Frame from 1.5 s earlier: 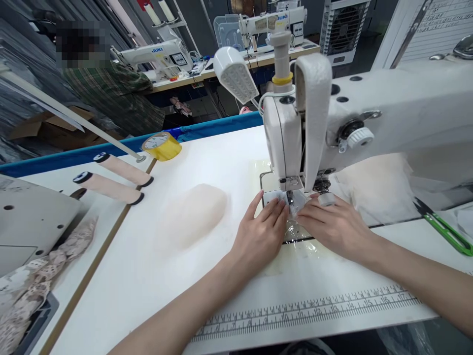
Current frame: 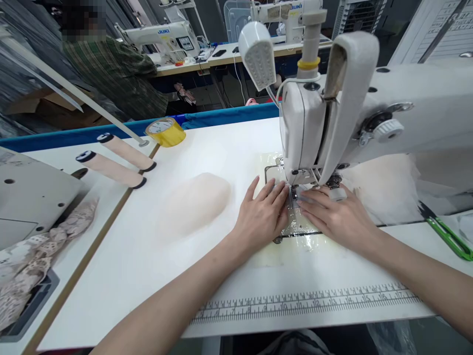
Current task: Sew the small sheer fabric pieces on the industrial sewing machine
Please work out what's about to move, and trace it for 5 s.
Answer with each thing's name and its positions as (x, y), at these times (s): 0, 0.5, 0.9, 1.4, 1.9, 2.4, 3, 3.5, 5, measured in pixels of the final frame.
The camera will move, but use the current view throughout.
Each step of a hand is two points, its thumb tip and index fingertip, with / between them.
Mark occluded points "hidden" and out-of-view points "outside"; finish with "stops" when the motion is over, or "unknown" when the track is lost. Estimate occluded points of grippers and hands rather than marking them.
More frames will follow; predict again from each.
sheer pale pink fabric piece: (291, 197) (299, 207) (282, 233) (290, 252) (214, 253) (199, 204) stops
left hand: (286, 207)/(291, 189) (295, 221)/(301, 208) (287, 225)/(266, 236) (279, 252)/(285, 220) (182, 242)/(184, 248) (188, 184)/(192, 176) (168, 193)/(168, 181) (162, 206)/(170, 188) (390, 227)/(396, 206)
right hand: (306, 210)/(300, 203) (310, 220)/(303, 223) (310, 237)/(298, 230) (299, 238)/(288, 240) (242, 250)/(219, 234) (218, 206)/(212, 178) (222, 193)/(212, 181) (230, 195)/(213, 189) (450, 240)/(438, 246)

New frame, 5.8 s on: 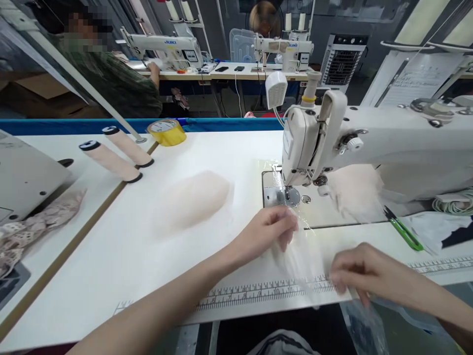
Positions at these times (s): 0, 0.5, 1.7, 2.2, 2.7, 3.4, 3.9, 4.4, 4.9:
sheer pale pink fabric piece: (305, 254) (288, 229) (285, 229) (290, 242) (292, 221) (291, 211) (290, 209) (290, 208) (293, 215)
left hand: (299, 217)/(296, 235) (287, 219)/(277, 231) (284, 218)/(282, 220) (290, 228)/(288, 231) (289, 223)/(293, 214) (291, 223)/(294, 208) (293, 223)/(294, 207) (293, 220)/(294, 203) (280, 234)/(281, 240)
right hand: (330, 268)/(337, 279) (291, 221)/(293, 221) (295, 222)/(286, 219) (306, 237)/(294, 241) (294, 209)/(293, 213) (305, 208)/(297, 205) (306, 206)/(296, 200) (306, 204)/(298, 197) (310, 223)/(314, 231)

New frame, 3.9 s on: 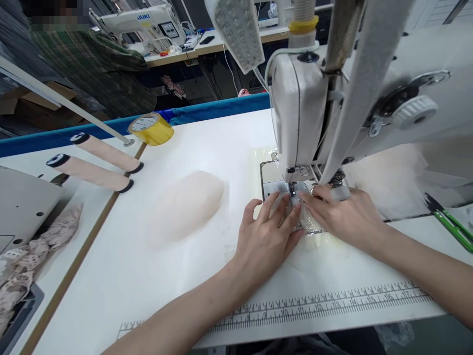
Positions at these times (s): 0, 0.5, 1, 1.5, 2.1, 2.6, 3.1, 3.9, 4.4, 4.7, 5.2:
sheer pale pink fabric piece: (297, 208) (297, 208) (300, 219) (302, 203) (301, 214) (299, 210) (297, 204) (294, 202) (292, 197) stops
left hand: (301, 227)/(301, 206) (301, 224)/(301, 201) (285, 245)/(287, 250) (293, 212)/(297, 216) (295, 243)/(306, 231) (293, 236)/(303, 222) (289, 216)/(298, 202) (288, 223)/(297, 210) (288, 213)/(295, 203) (287, 212)/(294, 201) (285, 213)/(293, 199)
right hand: (317, 203)/(304, 196) (317, 200)/(307, 192) (323, 230)/(328, 238) (320, 205)/(308, 206) (317, 226)/(317, 237) (317, 218)/(311, 229) (314, 203)/(306, 210) (314, 206)/(304, 209) (313, 200)/(301, 201) (311, 199)/(300, 201) (314, 199)/(303, 204)

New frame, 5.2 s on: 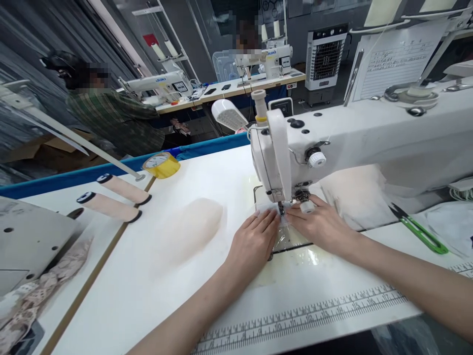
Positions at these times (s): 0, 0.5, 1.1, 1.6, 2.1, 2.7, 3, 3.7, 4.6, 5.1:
left hand: (275, 229)/(282, 216) (278, 229)/(281, 215) (277, 229)/(285, 220) (292, 244)/(289, 223) (295, 247)/(289, 222) (284, 247)/(287, 243) (284, 244)/(289, 232) (281, 245)/(288, 227) (277, 235)/(287, 222) (277, 243)/(285, 231)
right hand: (299, 215)/(291, 221) (300, 216)/(291, 221) (299, 224)/(289, 225) (296, 219)/(288, 212) (295, 219)/(288, 213) (291, 257)/(293, 240) (299, 232)/(294, 237) (298, 235)/(291, 239) (298, 226)/(291, 228) (300, 232)/(293, 239)

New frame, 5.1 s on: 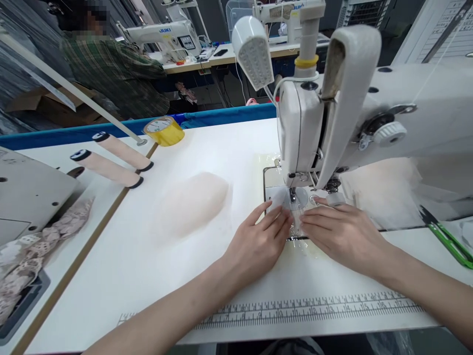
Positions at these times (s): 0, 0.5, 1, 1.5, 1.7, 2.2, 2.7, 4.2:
sheer pale pink fabric piece: (293, 208) (293, 205) (293, 204) (291, 199) (292, 202) (293, 207) (289, 231) (287, 231)
left hand: (286, 231)/(296, 220) (285, 219)/(293, 207) (292, 231)/(295, 213) (292, 216)/(291, 196) (291, 215)/(290, 195) (288, 238)/(297, 223) (287, 211)/(286, 219) (292, 222)/(290, 228)
right hand: (314, 223)/(303, 229) (312, 214)/(302, 218) (311, 218)/(299, 215) (314, 209)/(299, 201) (316, 209)/(303, 203) (317, 211)/(303, 205) (293, 245)/(292, 240) (305, 226)/(296, 220)

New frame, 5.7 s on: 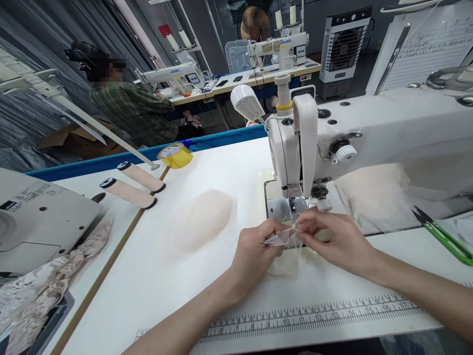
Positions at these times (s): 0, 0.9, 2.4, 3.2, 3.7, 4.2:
sheer pale pink fabric piece: (287, 240) (287, 247) (298, 226) (298, 219) (297, 217) (293, 220)
left hand: (289, 232)/(285, 240) (292, 237)/(288, 242) (297, 240)/(302, 224) (295, 230)/(300, 216) (296, 227)/(299, 213) (282, 245)/(288, 249)
right hand: (303, 234)/(295, 227) (304, 240)/(294, 239) (309, 217)/(299, 216) (312, 219)/(308, 220) (311, 216)/(303, 212) (314, 232)/(303, 232)

